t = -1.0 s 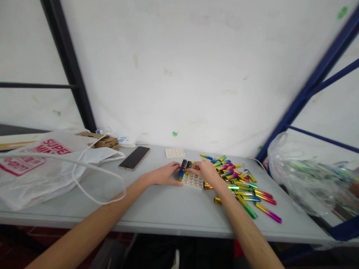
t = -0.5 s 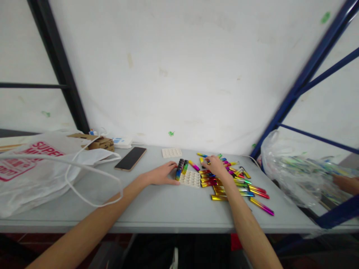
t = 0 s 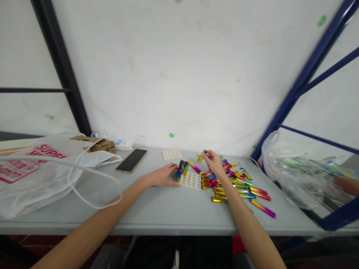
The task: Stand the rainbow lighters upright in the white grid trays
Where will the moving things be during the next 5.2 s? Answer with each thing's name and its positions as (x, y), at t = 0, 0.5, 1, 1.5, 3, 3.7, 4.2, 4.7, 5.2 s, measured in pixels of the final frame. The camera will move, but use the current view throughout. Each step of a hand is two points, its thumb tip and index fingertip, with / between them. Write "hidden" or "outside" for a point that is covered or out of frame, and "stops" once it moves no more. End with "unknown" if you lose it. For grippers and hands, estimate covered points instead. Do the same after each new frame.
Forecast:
blue and gold lighter: (202, 156) (200, 156) (199, 161) (192, 168) (185, 171) stops
blue and gold lighter: hidden hidden hidden hidden (203, 156) (204, 154) (198, 159) (198, 160) (192, 167)
right hand: (202, 153)/(203, 156) (203, 149)/(200, 158) (199, 152)/(200, 165) (189, 161)/(194, 166) (205, 155)/(203, 155) (202, 149)/(201, 156) (196, 152)/(198, 163) (193, 154)/(192, 163) (189, 161)/(192, 168)

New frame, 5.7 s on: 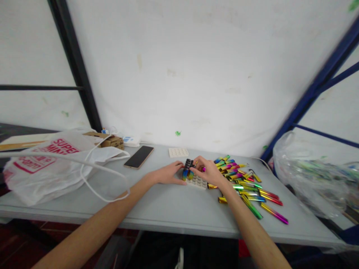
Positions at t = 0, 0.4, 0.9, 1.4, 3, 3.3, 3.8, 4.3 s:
magenta and gold lighter: (201, 167) (201, 167) (201, 167) (201, 166) hidden (200, 167) (191, 174) (190, 174)
right hand: (190, 170)/(192, 166) (190, 171)/(191, 167) (193, 164)/(194, 164) (200, 168)/(201, 167) unknown

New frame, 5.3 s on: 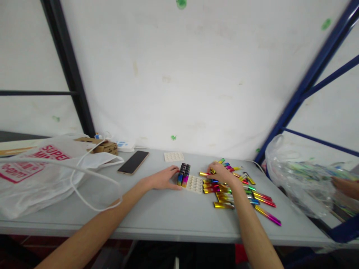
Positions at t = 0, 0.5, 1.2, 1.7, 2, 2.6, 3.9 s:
red and gold lighter: (206, 174) (204, 158) (209, 162) (197, 164) (193, 169) (192, 170) (192, 172)
right hand: (208, 175)/(207, 174) (203, 154)/(205, 160) (208, 152)/(210, 167) (200, 155)/(193, 163) (190, 165)/(191, 167) (191, 174)/(194, 172) (206, 170)/(205, 169)

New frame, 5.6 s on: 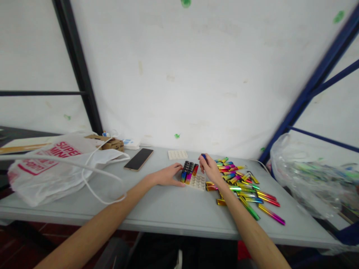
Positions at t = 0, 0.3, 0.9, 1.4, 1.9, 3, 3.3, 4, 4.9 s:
blue and gold lighter: hidden (202, 165) (196, 171) stops
magenta and gold lighter: hidden hidden hidden hidden hidden (211, 166) (208, 159) (212, 158) hidden

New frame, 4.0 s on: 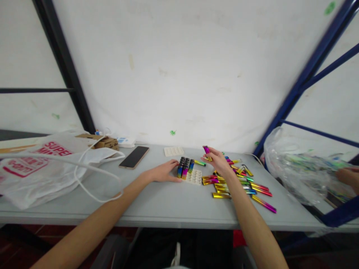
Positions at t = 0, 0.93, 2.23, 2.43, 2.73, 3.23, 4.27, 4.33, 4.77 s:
magenta and gold lighter: (208, 153) hidden (192, 169) stops

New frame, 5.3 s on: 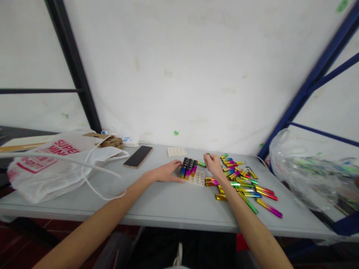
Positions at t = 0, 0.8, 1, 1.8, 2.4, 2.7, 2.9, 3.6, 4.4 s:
green and gold lighter: (208, 158) (199, 167) (198, 170) (194, 172) stops
green and gold lighter: (202, 164) (202, 164) (202, 164) (202, 164) (203, 164) (202, 166) (202, 166) (210, 156) (209, 158)
right hand: (203, 153)/(207, 161) (195, 160)/(196, 162) (193, 165)/(195, 165) (195, 163)/(197, 164) (202, 166)/(200, 163) (205, 163)/(203, 160) (202, 167)/(202, 165) (207, 149)/(209, 157) (207, 151)/(210, 162)

